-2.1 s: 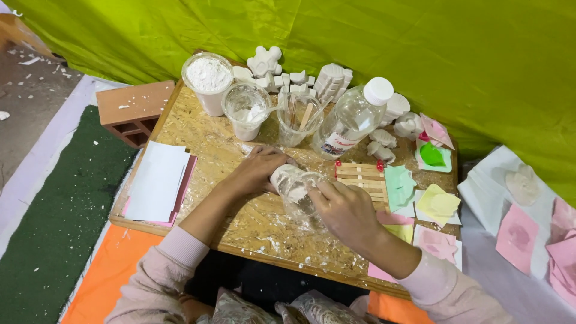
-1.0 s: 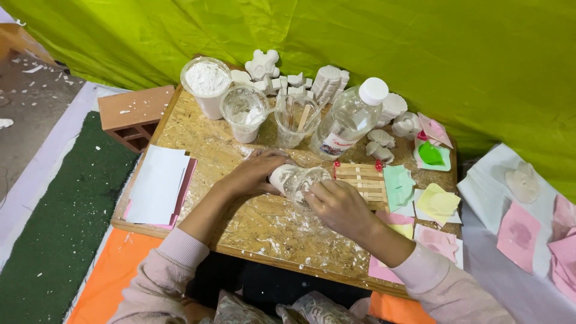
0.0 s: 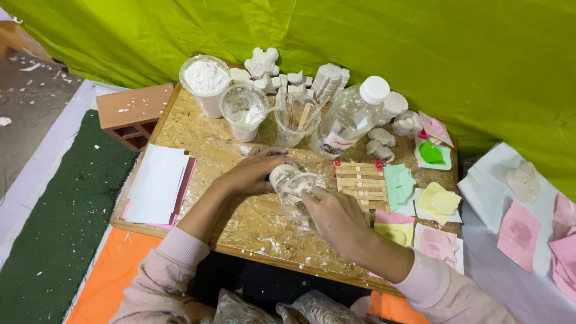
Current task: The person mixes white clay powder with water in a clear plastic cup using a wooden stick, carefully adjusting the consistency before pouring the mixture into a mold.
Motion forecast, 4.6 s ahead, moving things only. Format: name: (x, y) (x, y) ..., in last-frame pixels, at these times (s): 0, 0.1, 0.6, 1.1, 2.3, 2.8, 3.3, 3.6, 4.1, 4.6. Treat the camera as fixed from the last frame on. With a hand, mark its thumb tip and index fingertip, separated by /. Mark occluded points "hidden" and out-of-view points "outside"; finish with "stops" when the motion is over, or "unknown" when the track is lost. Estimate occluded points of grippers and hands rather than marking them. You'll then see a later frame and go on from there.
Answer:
right hand: (314, 201)/(309, 203) (320, 196)/(321, 202) (309, 199)/(311, 207) (303, 195)/(300, 197) (301, 193)/(303, 199) (300, 197)/(301, 198) (315, 189)/(315, 195) (309, 191)/(306, 190) (305, 188)/(305, 192) (315, 192)/(316, 195)

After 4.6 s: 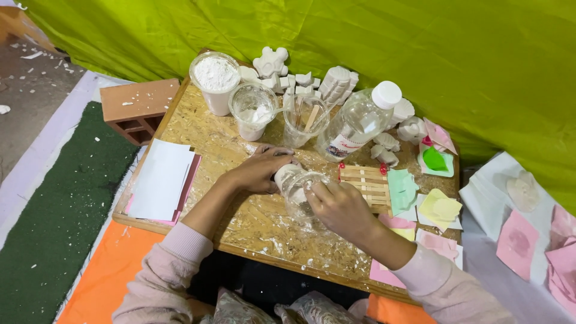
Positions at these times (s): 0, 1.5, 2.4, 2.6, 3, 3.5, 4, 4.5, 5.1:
right hand: (322, 191)/(322, 194) (307, 190)/(305, 196) (321, 197)/(323, 200) (315, 183)/(318, 187) (322, 196)/(317, 195) (319, 192)/(321, 197) (312, 192)/(306, 192) (320, 185)/(322, 195) (319, 190)/(319, 197)

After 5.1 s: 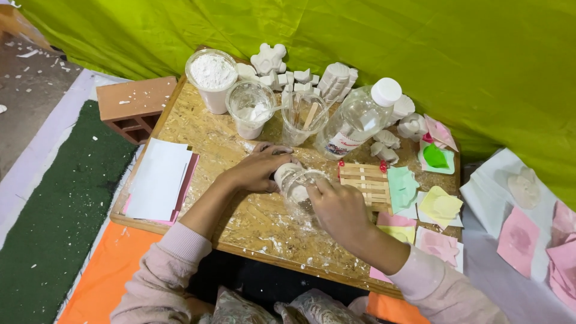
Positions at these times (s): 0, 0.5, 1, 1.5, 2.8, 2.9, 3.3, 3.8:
wooden stirring stick: (304, 183) (306, 180) (293, 188) (298, 183) (303, 186) (304, 182) (304, 181) (302, 186)
right hand: (318, 189)/(319, 195) (322, 186)/(322, 193) (305, 192)/(301, 200) (305, 193)/(307, 193) (309, 184)/(315, 189) (314, 182)/(319, 188) (322, 190)/(324, 196) (321, 194)/(317, 193)

